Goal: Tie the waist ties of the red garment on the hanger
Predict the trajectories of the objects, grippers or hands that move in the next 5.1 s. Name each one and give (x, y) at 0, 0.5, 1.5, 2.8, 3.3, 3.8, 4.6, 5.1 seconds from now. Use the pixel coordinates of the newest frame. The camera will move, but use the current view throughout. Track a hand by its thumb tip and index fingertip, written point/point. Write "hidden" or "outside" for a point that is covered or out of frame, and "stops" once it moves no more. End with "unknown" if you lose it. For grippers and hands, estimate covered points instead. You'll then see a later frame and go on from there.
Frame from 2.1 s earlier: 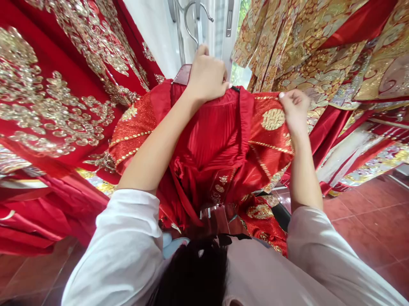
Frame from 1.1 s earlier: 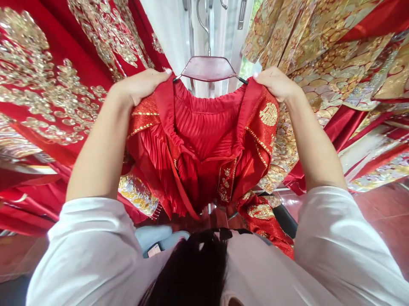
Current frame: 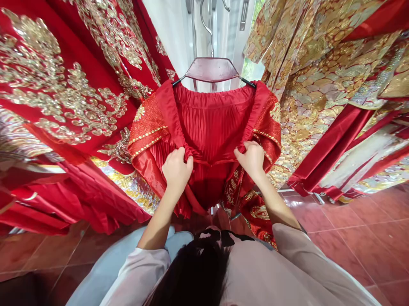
red pleated skirt with waist ties: (210, 151) (205, 149) (211, 148) (212, 146) (212, 139) (209, 139) (210, 144) (209, 146)
left hand: (189, 158)/(188, 159) (206, 165)/(203, 169) (207, 189)/(209, 189) (210, 179)/(208, 179) (209, 170)/(209, 171) (210, 170)/(210, 173) (205, 176)/(206, 175) (198, 170)/(202, 178)
right hand: (235, 150)/(237, 155) (217, 150)/(220, 154) (213, 189)/(211, 189) (211, 172)/(211, 179) (211, 155)/(209, 159) (209, 146)/(205, 152) (207, 175)/(208, 180) (210, 163)/(213, 165)

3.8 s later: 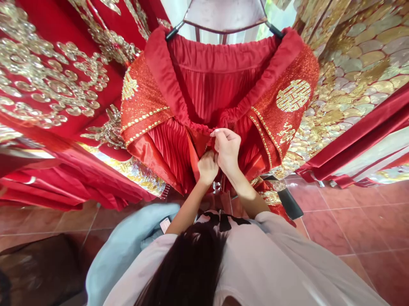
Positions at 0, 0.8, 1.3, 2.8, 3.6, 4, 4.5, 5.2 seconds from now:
red pleated skirt with waist ties: (216, 121) (216, 127) (216, 130) (216, 130) (216, 134) (217, 132) (217, 130) (216, 134)
left hand: (215, 156)/(215, 158) (210, 163)/(211, 161) (203, 158)/(208, 166) (211, 149)/(200, 150) (174, 164)/(166, 159) (215, 146)/(210, 153) (140, 80)/(138, 92) (207, 110)/(205, 113)
right hand: (216, 129)/(212, 136) (212, 162)/(213, 167) (217, 149)/(219, 151) (211, 157)/(212, 164) (211, 158)/(214, 165) (225, 150)/(221, 143) (284, 100)/(286, 94) (233, 108)/(232, 113)

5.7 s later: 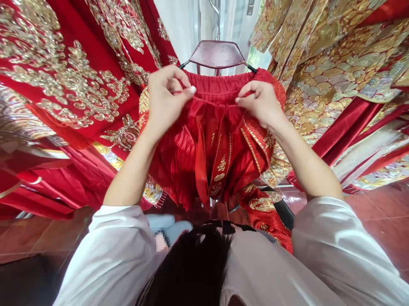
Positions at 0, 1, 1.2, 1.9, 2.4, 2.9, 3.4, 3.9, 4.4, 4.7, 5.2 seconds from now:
red pleated skirt with waist ties: (212, 140) (215, 134) (214, 136) (214, 137) (213, 137) (215, 136) (211, 135) (216, 133) (224, 130) stops
left hand: (203, 86)/(188, 91) (218, 90)/(212, 97) (212, 98)/(209, 103) (207, 97)/(201, 103) (203, 95)/(198, 109) (194, 92)/(191, 95) (174, 67)/(173, 76) (181, 88)/(171, 84) (182, 55)/(171, 76) (164, 65)/(167, 94) (169, 108)/(152, 94)
right hand: (234, 100)/(241, 97) (217, 91)/(208, 94) (215, 99)/(207, 96) (224, 90)/(227, 98) (225, 91)/(230, 98) (247, 88)/(245, 92) (286, 80)/(273, 89) (270, 80)/(263, 86) (271, 60)/(290, 74) (270, 65)/(280, 84) (282, 99)/(272, 102)

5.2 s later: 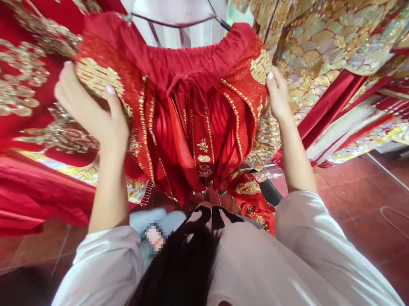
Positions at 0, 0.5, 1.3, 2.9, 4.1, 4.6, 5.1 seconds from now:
red jacket with gold embroidery: (251, 200) (250, 197) (241, 199) hidden hidden (100, 133) hidden
left hand: (118, 92)/(88, 72) (238, 182)/(235, 179) unknown
right hand: (264, 75)/(254, 80) (244, 181)/(244, 179) (242, 188)/(243, 195) (155, 145)/(178, 142) (97, 84)/(136, 106) (186, 48)/(196, 77) (167, 50)/(175, 76)

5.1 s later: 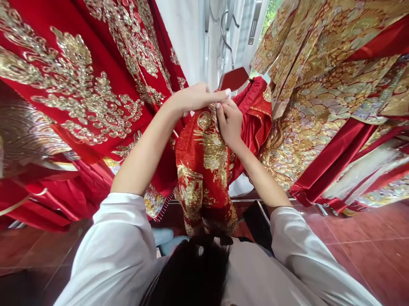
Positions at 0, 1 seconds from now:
red jacket with gold embroidery: (206, 166) (189, 157)
left hand: (221, 90)/(206, 103) (217, 103)/(217, 98)
right hand: (215, 104)/(214, 117) (232, 100)/(225, 99)

